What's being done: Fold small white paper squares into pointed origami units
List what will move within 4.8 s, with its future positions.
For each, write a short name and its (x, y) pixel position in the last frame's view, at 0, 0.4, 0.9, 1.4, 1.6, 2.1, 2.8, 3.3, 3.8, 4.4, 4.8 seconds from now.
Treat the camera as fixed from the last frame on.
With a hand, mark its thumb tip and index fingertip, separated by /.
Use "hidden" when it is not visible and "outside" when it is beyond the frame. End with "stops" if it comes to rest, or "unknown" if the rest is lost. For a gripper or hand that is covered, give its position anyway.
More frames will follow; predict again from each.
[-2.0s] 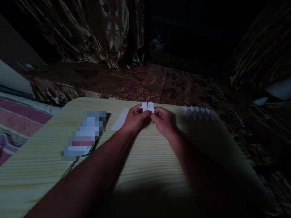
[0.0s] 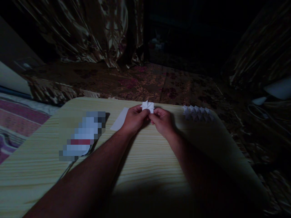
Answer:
small white folded origami paper: (148, 107) (150, 107) (149, 107) (148, 108) (149, 107) (150, 107) (150, 114) (150, 112) (150, 110) (151, 115) (150, 116)
left hand: (150, 112)/(149, 115) (152, 111)/(150, 113) (152, 111)/(150, 113) (151, 112)/(150, 113) (151, 111)/(150, 113) (151, 112)/(150, 112) (149, 111)/(150, 108) (148, 112)/(146, 105) (148, 111)/(144, 107) (151, 113)/(151, 110) (149, 112)/(150, 110)
right hand: (150, 115)/(151, 117) (153, 109)/(153, 113) (153, 112)/(153, 114) (152, 113)/(153, 116) (152, 112)/(153, 114) (153, 110)/(154, 112) (152, 113)/(152, 112) (157, 108)/(154, 106) (152, 111)/(154, 106) (153, 111)/(154, 112) (154, 112)/(153, 111)

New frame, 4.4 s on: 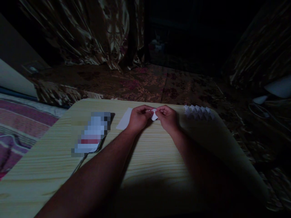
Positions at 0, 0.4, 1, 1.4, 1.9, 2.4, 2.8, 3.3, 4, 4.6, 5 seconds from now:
left hand: (154, 112)/(154, 110) (152, 112)/(153, 110) (155, 112)/(152, 105) stops
right hand: (156, 111)/(156, 111) (157, 111)/(156, 110) (157, 111)/(156, 111) (156, 111)/(157, 105) (155, 111)/(156, 109) (156, 110)/(155, 110) stops

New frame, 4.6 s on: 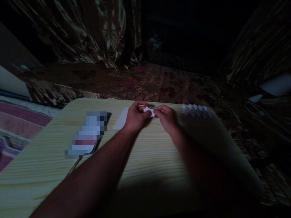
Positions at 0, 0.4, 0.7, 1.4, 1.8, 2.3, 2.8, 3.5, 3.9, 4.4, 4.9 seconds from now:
left hand: (152, 113)/(147, 105) (153, 113)/(148, 105) (153, 112)/(148, 106) (154, 114)/(150, 107) (154, 114)/(149, 108) (155, 116)/(150, 110) (155, 117)/(151, 110) (155, 117)/(152, 111) (155, 116)/(151, 109) stops

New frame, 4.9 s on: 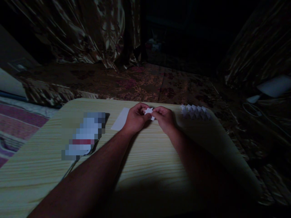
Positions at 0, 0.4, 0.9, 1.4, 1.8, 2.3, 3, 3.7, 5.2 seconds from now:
left hand: (152, 115)/(149, 109) (152, 115)/(147, 110) (153, 116)/(150, 110) (153, 117)/(152, 111) (153, 117)/(152, 110) (149, 112)/(146, 105) (153, 113)/(150, 112) (156, 116)/(152, 115) (150, 110)/(147, 105)

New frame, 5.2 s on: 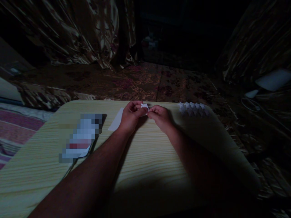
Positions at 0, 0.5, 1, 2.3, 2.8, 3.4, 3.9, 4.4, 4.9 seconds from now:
small white folded origami paper: (145, 107) (145, 111) (146, 111) (149, 114) (145, 110) (144, 109) (145, 110) (145, 109) (148, 112)
left hand: (147, 109)/(143, 104) (146, 111)/(143, 104) (146, 111)/(143, 104) (147, 111)/(146, 110) (147, 112)/(142, 104) (146, 110)/(143, 105) (147, 111)/(143, 107) (147, 111)/(144, 104) (146, 112)/(146, 109)
right hand: (148, 113)/(150, 113) (149, 110)/(150, 107) (148, 110)/(149, 106) (151, 112)/(150, 111) (149, 112)/(149, 106) (149, 111)/(149, 108) (149, 111)/(148, 107) (150, 109)/(149, 109) (150, 111)/(150, 110)

